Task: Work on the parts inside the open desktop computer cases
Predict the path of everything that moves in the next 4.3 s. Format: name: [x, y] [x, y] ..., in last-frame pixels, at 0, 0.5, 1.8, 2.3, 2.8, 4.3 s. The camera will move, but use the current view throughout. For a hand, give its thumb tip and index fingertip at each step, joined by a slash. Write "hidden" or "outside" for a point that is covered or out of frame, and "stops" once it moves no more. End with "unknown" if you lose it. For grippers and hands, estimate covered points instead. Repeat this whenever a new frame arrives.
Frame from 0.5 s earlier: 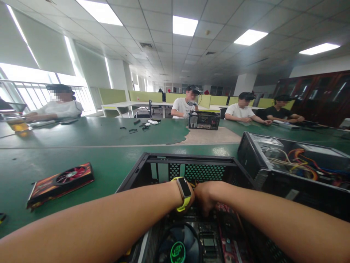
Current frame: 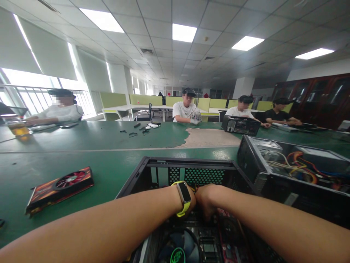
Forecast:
right hand: [204, 228]/[204, 220] [211, 225]/[210, 219] [206, 223]/[205, 218] [215, 228]/[216, 226] [211, 229]/[212, 226] [215, 232]/[215, 224]

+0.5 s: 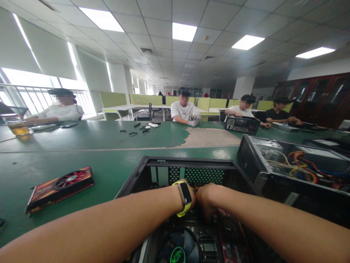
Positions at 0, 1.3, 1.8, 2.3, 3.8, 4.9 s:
right hand: [211, 225]/[210, 219] [206, 223]/[205, 218] [215, 227]/[216, 226] [211, 228]/[212, 225] [215, 231]/[216, 224] [204, 225]/[204, 216]

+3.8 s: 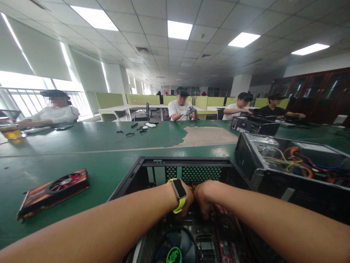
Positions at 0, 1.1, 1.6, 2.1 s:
right hand: [213, 230]/[213, 222] [202, 224]/[201, 215] [250, 131]/[264, 138] [248, 141]/[259, 146]

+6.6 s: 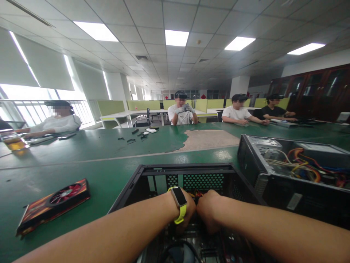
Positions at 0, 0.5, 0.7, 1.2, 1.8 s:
left hand: [177, 232]/[181, 225] [175, 236]/[180, 225] [174, 237]/[179, 227] [177, 239]/[182, 222] [178, 242]/[182, 223]
right hand: [210, 236]/[203, 220] [211, 234]/[201, 219] [214, 236]/[200, 218] [195, 130]/[195, 113] [188, 130]/[188, 119]

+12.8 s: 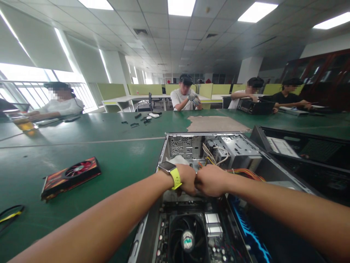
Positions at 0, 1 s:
left hand: [192, 196]/[186, 196] [179, 212]/[183, 206]
right hand: [198, 186]/[200, 187] [201, 210]/[198, 200]

